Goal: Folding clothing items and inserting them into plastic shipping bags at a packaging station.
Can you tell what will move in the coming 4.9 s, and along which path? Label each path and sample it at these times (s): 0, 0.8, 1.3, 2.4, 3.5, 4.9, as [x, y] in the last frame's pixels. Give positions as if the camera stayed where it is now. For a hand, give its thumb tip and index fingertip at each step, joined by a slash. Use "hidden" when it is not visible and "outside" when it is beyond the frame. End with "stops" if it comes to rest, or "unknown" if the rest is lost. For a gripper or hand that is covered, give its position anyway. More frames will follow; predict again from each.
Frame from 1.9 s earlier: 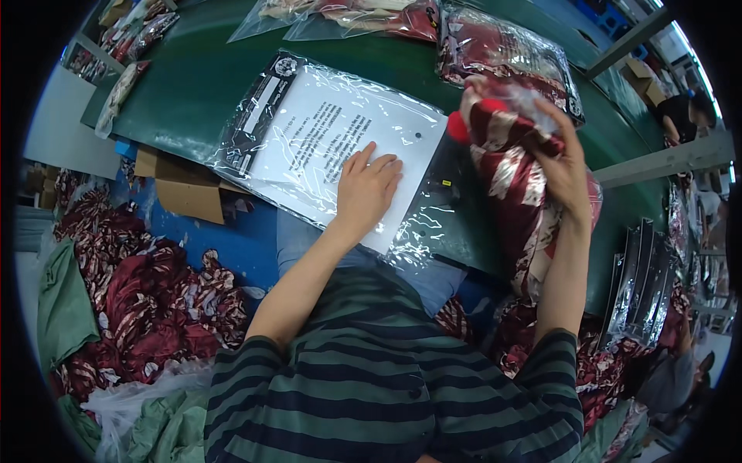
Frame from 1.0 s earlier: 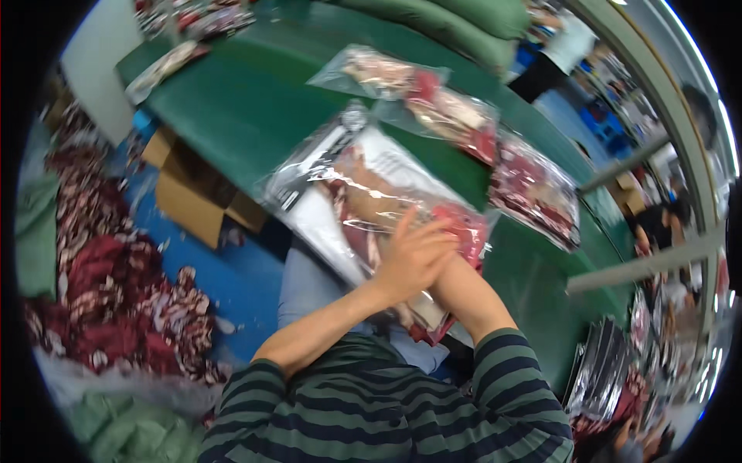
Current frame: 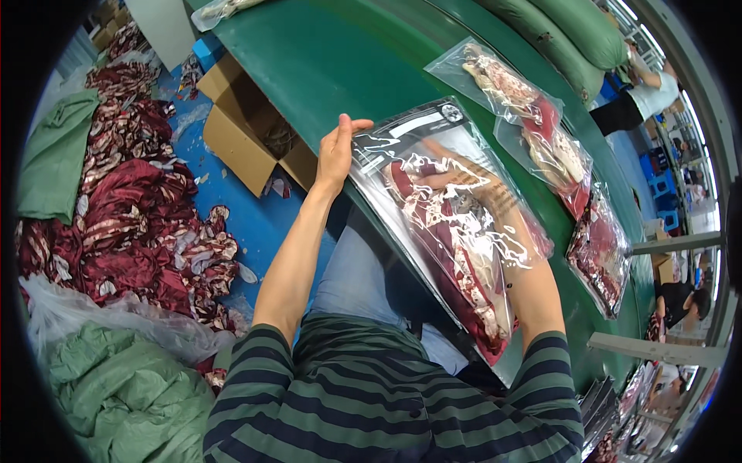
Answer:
clear plastic packaging bag with printed card and hook: [438, 220] [429, 182] [418, 161] [427, 156] [436, 152] [393, 139]
folded red and cream costume bundle: [458, 243] [458, 217] [427, 184] [433, 177] [432, 169] [395, 145]
left hand: [347, 117]/[368, 124] [449, 156]/[452, 129] [480, 209]/[487, 190] [502, 217]/[508, 205] [481, 194]/[486, 187] [348, 184]/[350, 167]
right hand: [420, 179]/[418, 149] [414, 124]/[417, 108] [403, 108]/[407, 93] [387, 139]/[396, 124] [425, 109]/[444, 96] [478, 173]/[484, 168]

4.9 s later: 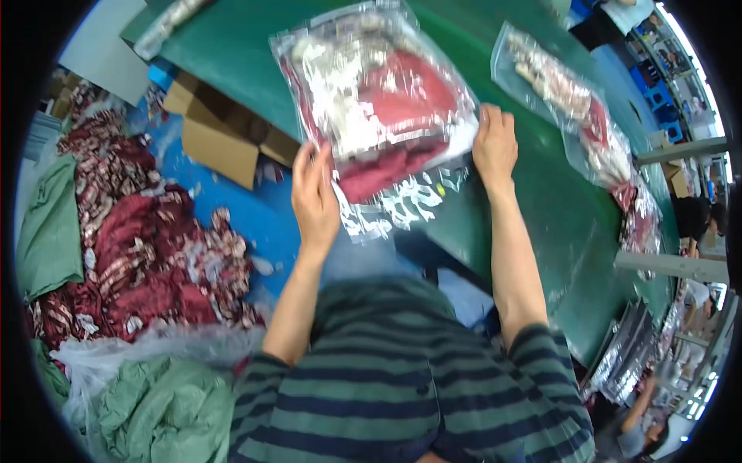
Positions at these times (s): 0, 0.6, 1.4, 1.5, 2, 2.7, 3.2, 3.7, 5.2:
clear plastic packaging bag with printed card and hook: [373, 104] [376, 109] [375, 106] [376, 108] [371, 103] [384, 115] [383, 104] [368, 101] [377, 101]
left hand: [333, 169]/[330, 149] [381, 201]/[395, 176] [347, 167]/[348, 156] [346, 165]/[346, 154] [341, 181]/[344, 163] [369, 145]/[391, 115] [370, 160]/[387, 141] [372, 183]/[386, 155] [412, 155]/[433, 134]
right hand: [481, 122]/[487, 115] [433, 151]/[442, 136] [449, 139]/[448, 132] [446, 138]/[444, 130] [443, 147]/[450, 135] [375, 189]/[368, 174] [375, 186]/[376, 177] [429, 157]/[430, 154] [406, 168]/[407, 157]

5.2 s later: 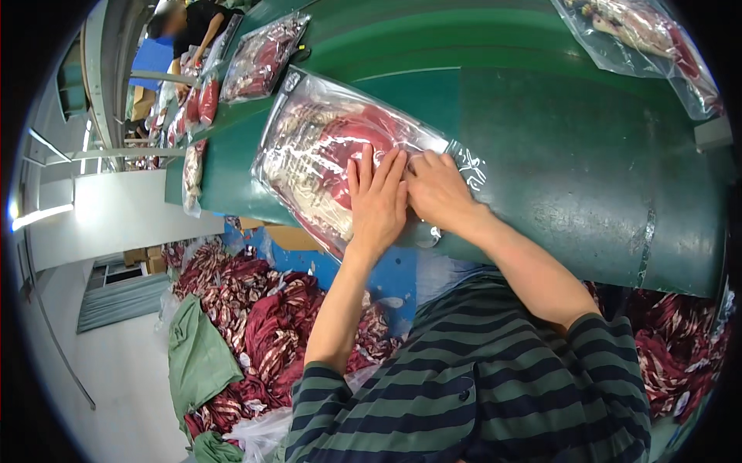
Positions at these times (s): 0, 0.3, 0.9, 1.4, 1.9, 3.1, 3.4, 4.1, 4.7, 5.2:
clear plastic packaging bag with printed card and hook: [342, 162] [342, 163] [348, 178] [339, 176] [346, 177] [357, 174] [354, 172] [336, 172] [336, 174] [357, 175]
folded red and cream costume bundle: [342, 164] [343, 168] [349, 180] [340, 178] [347, 178] [357, 174] [354, 172] [336, 172] [336, 174] [357, 175]
left hand: [402, 182]/[404, 151] [404, 186]/[405, 164] [403, 177]/[406, 172] [403, 181]/[407, 170] [389, 211]/[395, 201] [389, 209]/[397, 197] [391, 210]/[397, 196] [327, 239]/[334, 233] [371, 229]/[372, 214] [407, 239]/[402, 221]
right hand: [413, 190]/[409, 178] [479, 198]/[457, 170] [469, 190]/[453, 181] [418, 154]/[415, 151] [419, 155]/[416, 153] [421, 156]/[425, 150] [415, 155]/[418, 150] [385, 158]/[360, 140] [389, 230]/[384, 228] [404, 226]/[397, 227]

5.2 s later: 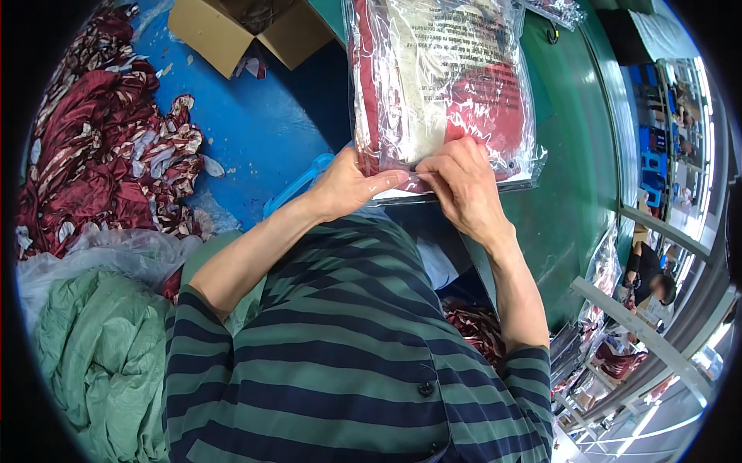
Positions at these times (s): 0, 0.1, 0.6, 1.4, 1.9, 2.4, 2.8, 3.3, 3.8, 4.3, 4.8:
clear plastic packaging bag with printed card and hook: [441, 87] [440, 87] [441, 89] [430, 81] [454, 107] [487, 121] [569, 180] [596, 184] [595, 206] [604, 235] [604, 235]
folded red and cream costume bundle: [441, 87] [440, 87] [441, 89] [428, 91] [480, 131] [525, 147] [604, 225] [607, 207] [601, 272] [602, 315] [602, 315]
red striped clown costume with pom-poms: hidden hidden hidden hidden hidden hidden hidden hidden [430, 365] [420, 365] [499, 364]
left hand: [399, 178]/[404, 156] [399, 179]/[407, 156] [404, 179]/[412, 155] [396, 192]/[411, 181] [514, 128]/[526, 89] outside [451, 41]/[444, 13] [591, 128]/[582, 113] [574, 110]/[590, 102] [577, 147]/[586, 141] [479, 306]/[509, 315]
right hand: [427, 176]/[424, 172] [427, 176]/[424, 171] [426, 172]/[422, 167] [437, 171]/[446, 154] [518, 184]/[530, 178] [497, 205]/[512, 202] [541, 201]/[559, 202] [592, 242]/[599, 247] [428, 333]/[423, 331] [421, 333]/[411, 337] [513, 324]/[516, 325]

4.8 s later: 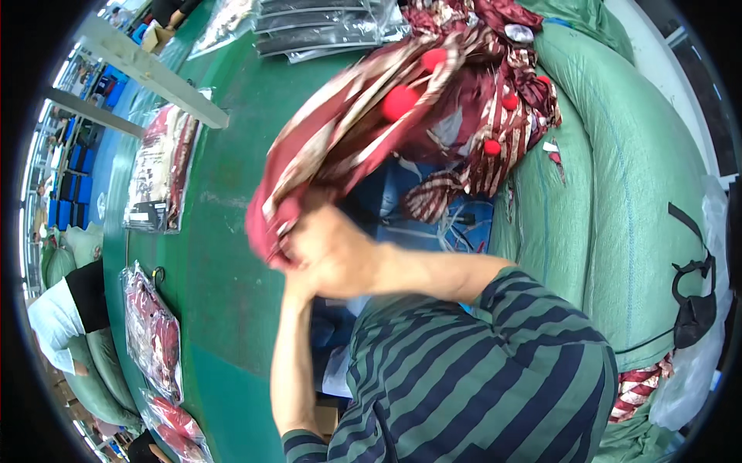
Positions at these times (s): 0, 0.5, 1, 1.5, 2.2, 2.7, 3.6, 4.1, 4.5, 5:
red striped clown costume with pom-poms: [365, 127] [321, 234] [307, 320] outside outside [274, 381] [305, 321] [306, 349] [303, 347] [268, 320]
left hand: [328, 234]/[302, 194] [217, 303]/[209, 272] [258, 437]/[283, 431] outside outside [312, 425]/[300, 444] [215, 361]/[206, 340] [221, 369]/[210, 352] [281, 389]/[273, 386] [175, 347]/[169, 346]
right hand: [285, 260]/[282, 252] [395, 192]/[406, 160] [411, 64]/[419, 61] outside [273, 451]/[275, 456] [175, 318]/[174, 316] [330, 139]/[318, 133] [280, 245]/[263, 241] [248, 232]/[242, 234] [213, 174]/[208, 172]

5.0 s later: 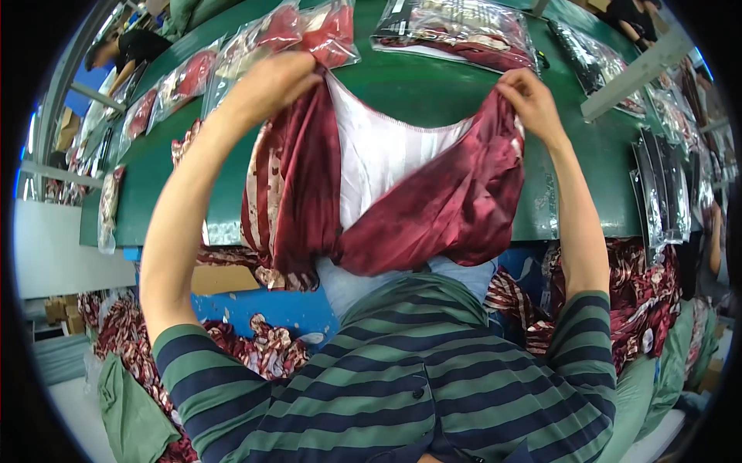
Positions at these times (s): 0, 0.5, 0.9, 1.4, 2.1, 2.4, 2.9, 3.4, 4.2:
red striped clown costume with pom-poms: [383, 185] [399, 214] [448, 200] [388, 209] [388, 211] [390, 204] [392, 216] [394, 206] [405, 203]
left hand: [306, 82]/[304, 74] [333, 200]/[333, 200] [375, 257]/[366, 251] [355, 128]/[347, 130] [339, 88]/[341, 79] [370, 89]/[368, 79] [385, 100]/[388, 97] [396, 85]/[389, 88] [435, 81]/[425, 90]
right hand: [504, 89]/[505, 84] [514, 152]/[503, 146] [510, 136]/[512, 127] [507, 132]/[511, 126] [530, 157]/[510, 137] [528, 151]/[515, 128] [504, 163]/[495, 149] [511, 149]/[504, 142] [485, 123]/[476, 121]

